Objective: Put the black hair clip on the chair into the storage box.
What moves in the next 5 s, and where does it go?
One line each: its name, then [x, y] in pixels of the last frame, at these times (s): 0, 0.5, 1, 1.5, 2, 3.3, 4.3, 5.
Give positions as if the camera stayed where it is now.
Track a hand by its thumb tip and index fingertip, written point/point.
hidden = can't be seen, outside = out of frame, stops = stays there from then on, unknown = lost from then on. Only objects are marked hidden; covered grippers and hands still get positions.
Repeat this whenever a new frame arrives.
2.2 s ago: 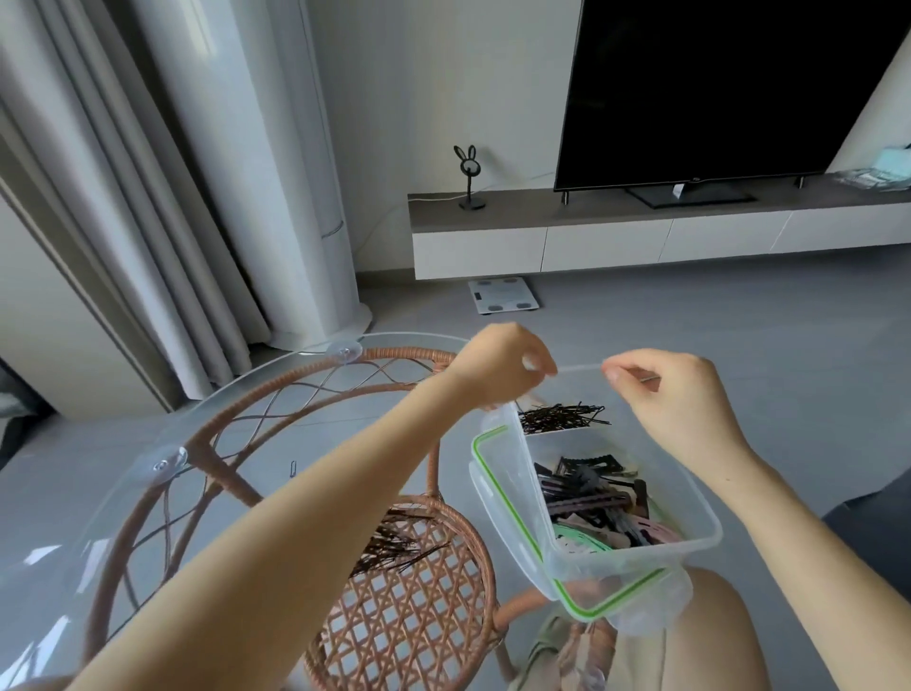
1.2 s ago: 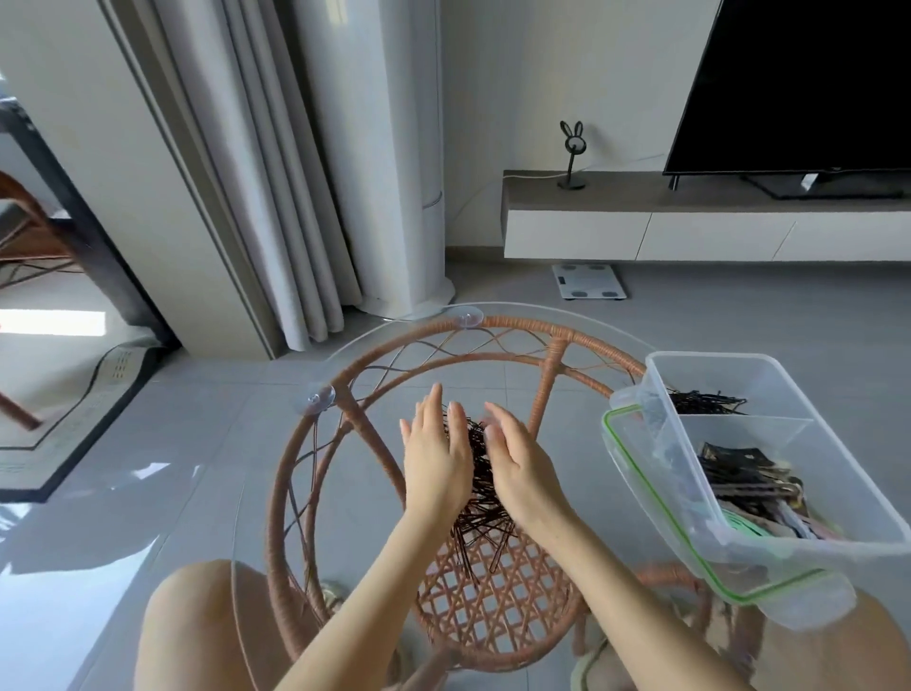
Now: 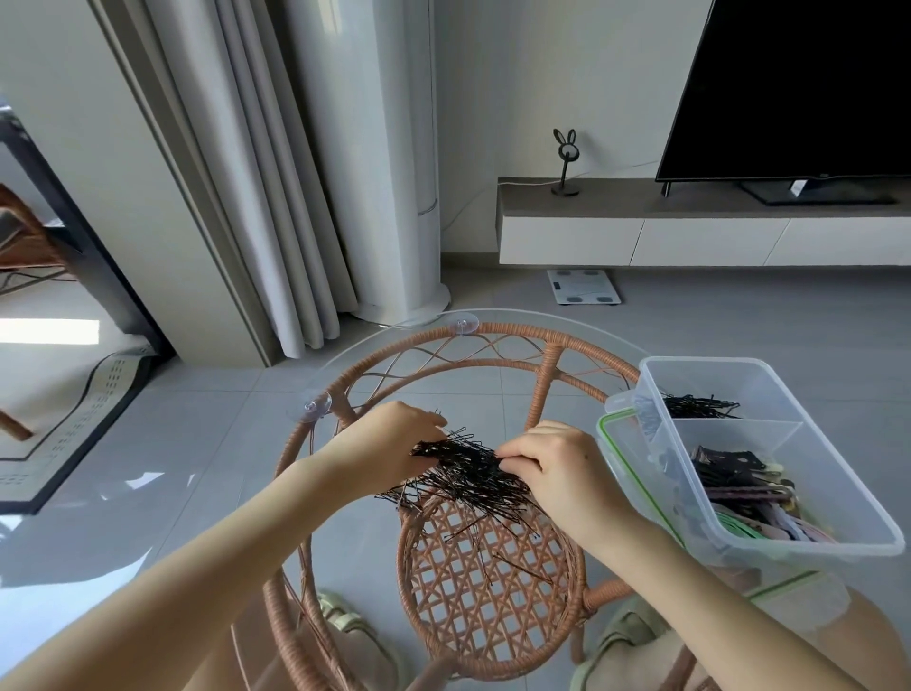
bunch of black hairpins: [438, 450] [465, 401] [513, 360] [708, 303] [714, 398] [692, 401] hidden hidden
bunch of black hairpins: [491, 464] [559, 393] [714, 341] [701, 406] hidden hidden hidden hidden
left hand: [443, 452]/[456, 430] [447, 404]/[456, 394] [493, 366]/[499, 362] [681, 308]/[683, 307] [689, 381]/[709, 376] [628, 343]/[672, 353] [454, 423]/[440, 397] [464, 433]/[471, 417]
right hand: [501, 458]/[493, 448] [580, 392]/[570, 379] [747, 348]/[736, 339] [744, 372]/[725, 367] [790, 384]/[774, 380] [734, 375]/[711, 376] [439, 508]/[470, 419] [435, 515]/[477, 420]

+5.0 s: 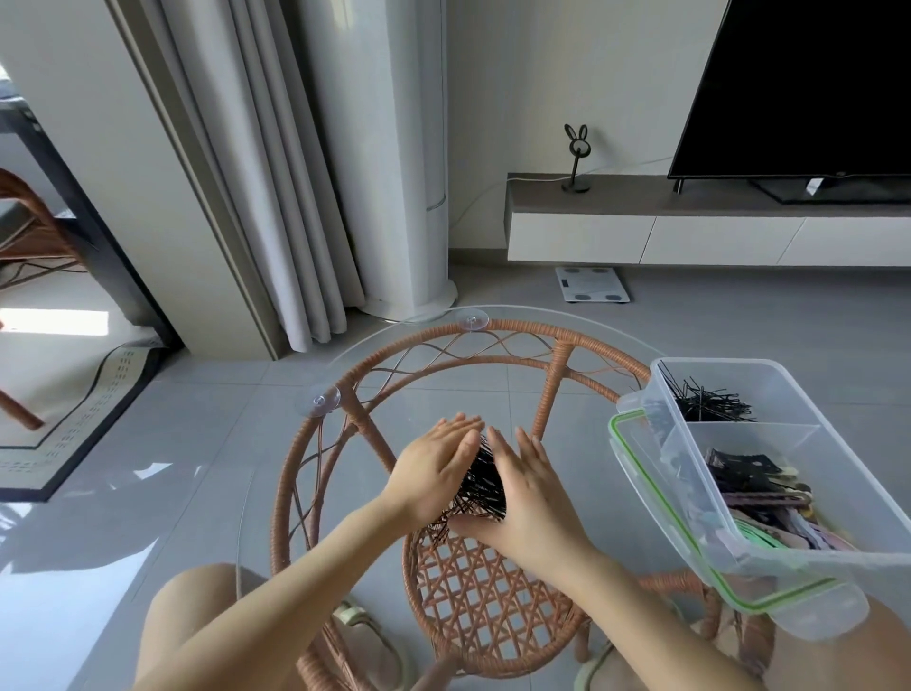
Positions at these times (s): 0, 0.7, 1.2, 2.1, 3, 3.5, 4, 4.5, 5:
pile of black hairpins: [477, 482] [473, 471] [489, 472] [514, 493] [514, 493] [514, 493] [477, 468] [467, 507] [471, 519]
bunch of black hairpins: hidden hidden [446, 465] [530, 358] [725, 399] hidden hidden hidden hidden
bunch of black hairpins: hidden hidden [522, 461] [704, 388] hidden hidden hidden hidden hidden
left hand: [475, 430]/[481, 414] [473, 519]/[441, 465] [436, 470]/[439, 453] [544, 355]/[543, 340] [734, 405]/[747, 379] [531, 357]/[532, 357] [465, 413]/[478, 405] [438, 441]/[454, 439] [412, 540]/[432, 512]
right hand: [444, 513]/[487, 417] [490, 483]/[502, 480] [527, 465]/[531, 466] [724, 388]/[722, 383] [776, 390]/[758, 383] [655, 460]/[638, 397] [502, 455]/[512, 421] [502, 433]/[494, 401] [472, 533]/[491, 457]

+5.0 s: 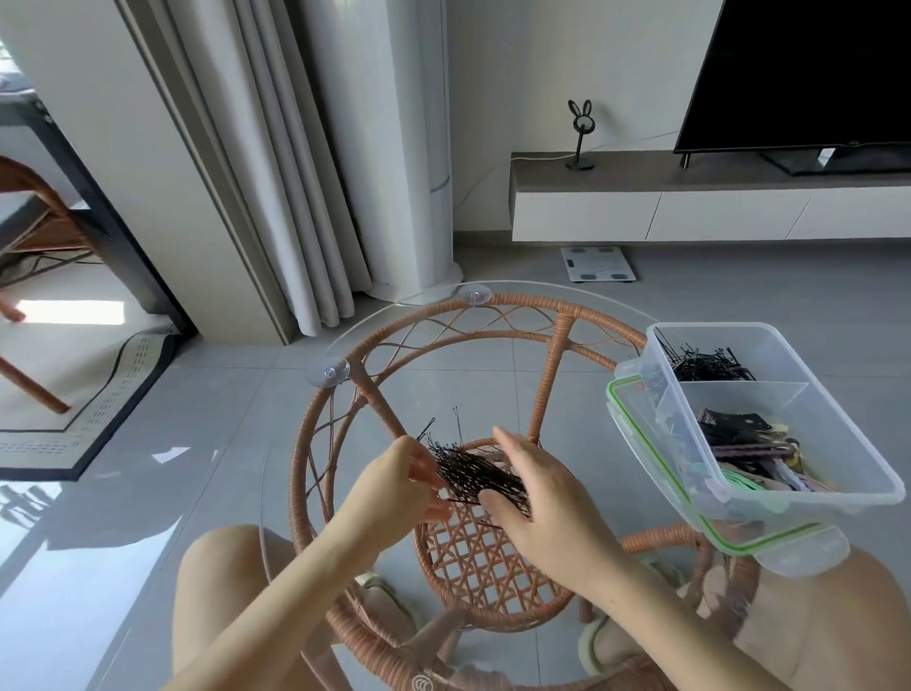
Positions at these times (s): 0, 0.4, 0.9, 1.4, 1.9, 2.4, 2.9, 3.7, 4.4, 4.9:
pile of black hairpins: [474, 474] [475, 479] [476, 476] [508, 483] [508, 483] [508, 483] [508, 483] [508, 483] [476, 468] [490, 479]
bunch of black hairpins: hidden hidden [453, 468] [464, 465] [484, 400] [672, 301] [735, 365] hidden hidden hidden
bunch of black hairpins: hidden hidden [500, 480] [585, 387] [698, 356] hidden hidden hidden hidden hidden
bunch of black hairpins: hidden hidden hidden hidden hidden hidden hidden hidden [494, 468] [526, 441]
left hand: [420, 495]/[437, 469] [464, 521]/[449, 416] [463, 477]/[462, 447] [463, 454]/[464, 453] [463, 405]/[467, 401] [645, 307]/[643, 311] [728, 361]/[718, 350] [428, 448]/[419, 399] [450, 462]/[455, 440] [429, 454]/[448, 449]
right hand: [474, 485]/[492, 417] [466, 519]/[497, 466] [505, 477]/[509, 476] [597, 397]/[593, 393] [719, 349]/[712, 353] [745, 337]/[729, 337] [786, 341]/[769, 347] [528, 531]/[547, 427] [505, 468]/[504, 458] [544, 458]/[545, 457]

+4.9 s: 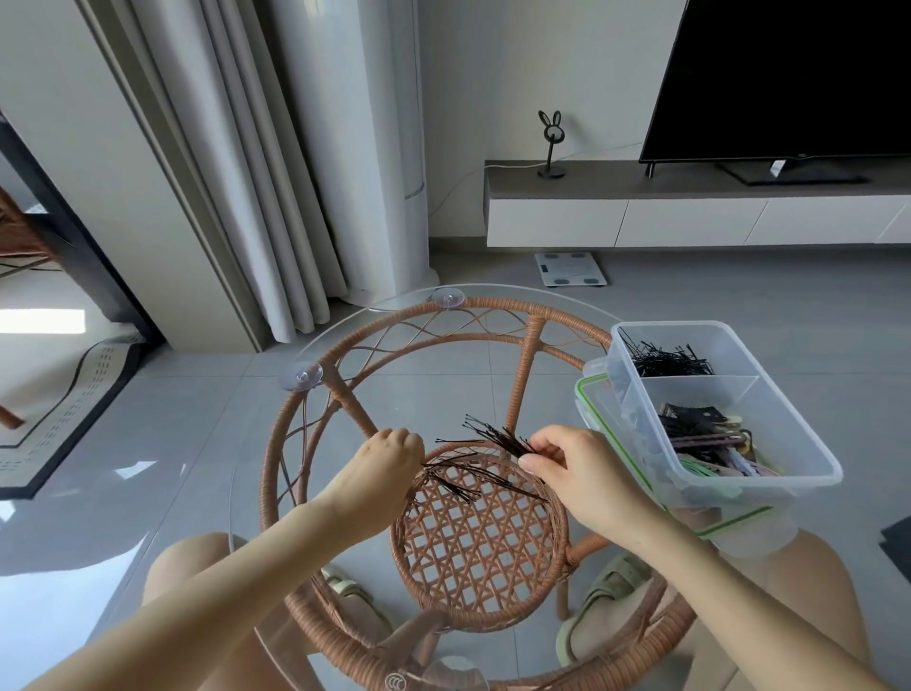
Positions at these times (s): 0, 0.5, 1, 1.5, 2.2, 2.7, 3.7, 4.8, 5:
pile of black hairpins: [467, 477] [467, 477] [467, 477] [467, 477] [467, 477] [460, 477] [471, 462] [556, 392] [638, 338]
bunch of black hairpins: [498, 437] [631, 330] [655, 355] [685, 362] hidden hidden hidden hidden hidden
left hand: [404, 454]/[423, 449] [463, 351]/[467, 363] [588, 310]/[586, 325] [657, 335]/[664, 339] [496, 373]/[492, 380] [437, 448]/[452, 422] [464, 460]/[466, 417] [448, 453]/[459, 443] [449, 454]/[461, 445]
right hand: [516, 453]/[517, 452] [644, 355]/[642, 355] [669, 355]/[671, 356] [701, 356]/[692, 353] [554, 428]/[549, 383] [489, 471]/[467, 429] [462, 479]/[491, 439] [570, 394]/[588, 411] [656, 339]/[671, 351]

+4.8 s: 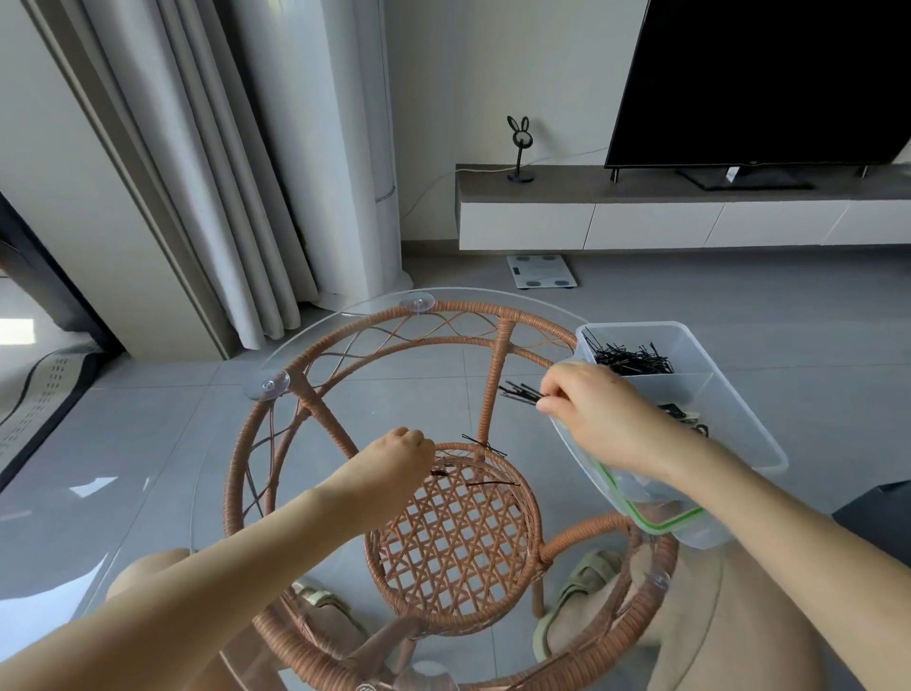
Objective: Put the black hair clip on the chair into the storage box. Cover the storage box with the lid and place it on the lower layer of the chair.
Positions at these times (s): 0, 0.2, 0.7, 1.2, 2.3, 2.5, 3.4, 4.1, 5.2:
clear plastic storage box: [673, 403] [673, 403] [673, 403] [673, 403] [673, 403] [657, 420] [444, 459] [448, 468] [448, 468]
green-rimmed lid with flower print: [638, 456] [638, 456] [638, 456] [638, 456] [638, 456] [638, 456] [638, 456] [515, 337] [448, 442]
pile of black hairpins: [522, 393] [600, 339] [630, 360] [630, 360] [630, 360] [630, 360] [630, 360] [630, 360] hidden
left hand: [418, 457]/[430, 447] [419, 458]/[432, 449] [457, 422]/[460, 413] [475, 424]/[484, 420] [588, 321]/[589, 333] [583, 333]/[584, 347] [355, 458]/[333, 489] [353, 343]/[359, 324] [336, 454]/[332, 463]
right hand: [535, 395]/[553, 411] [616, 339]/[629, 351] [644, 329]/[650, 349] [499, 469]/[500, 454] [745, 417]/[770, 406] [749, 438]/[750, 445] [555, 426]/[573, 428] [609, 260]/[589, 260] [477, 379]/[484, 359]

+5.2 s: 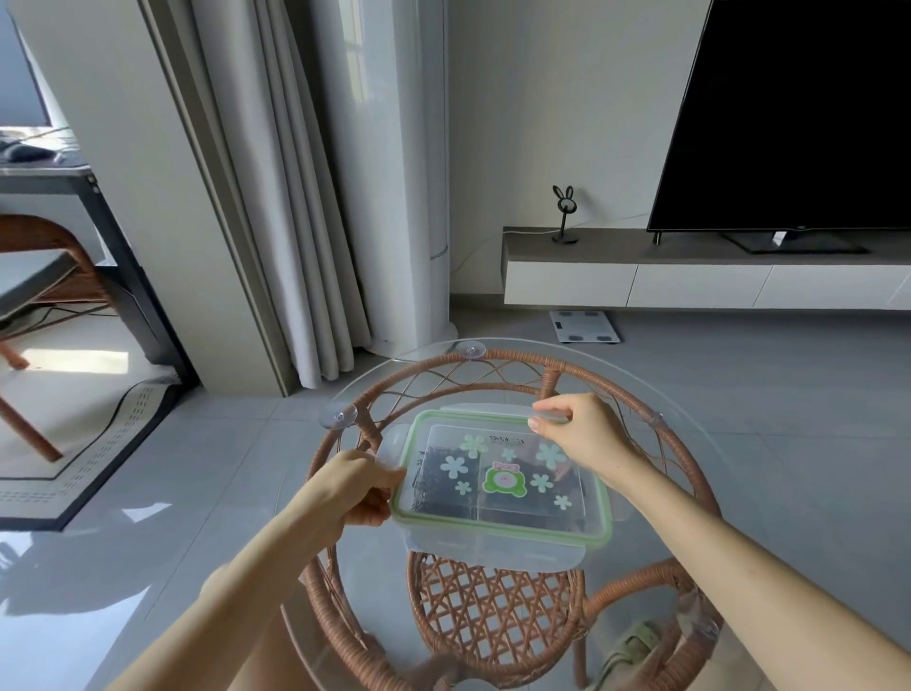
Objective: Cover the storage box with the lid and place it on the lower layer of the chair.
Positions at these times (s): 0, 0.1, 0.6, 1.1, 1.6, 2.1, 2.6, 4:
clear plastic storage box: [498, 499] [498, 499] [498, 499] [498, 499] [502, 497] [477, 520] [472, 530] [317, 615]
green-rimmed lid with flower print: [500, 474] [501, 469] [505, 472] [503, 474] [502, 480] [474, 507] [473, 515] [317, 592]
left hand: [402, 476]/[399, 483] [402, 471]/[400, 480] [411, 466]/[387, 450] [413, 451]/[381, 499] [425, 448]/[405, 497] [443, 405]/[401, 431] [426, 485]/[396, 550] [256, 589]/[238, 610]
right hand: [528, 417]/[533, 400] [526, 413]/[531, 397] [550, 416]/[554, 388] [575, 473]/[631, 532] [569, 475]/[625, 507] [536, 483]/[595, 522] [520, 526]/[574, 559] [541, 464]/[544, 442]

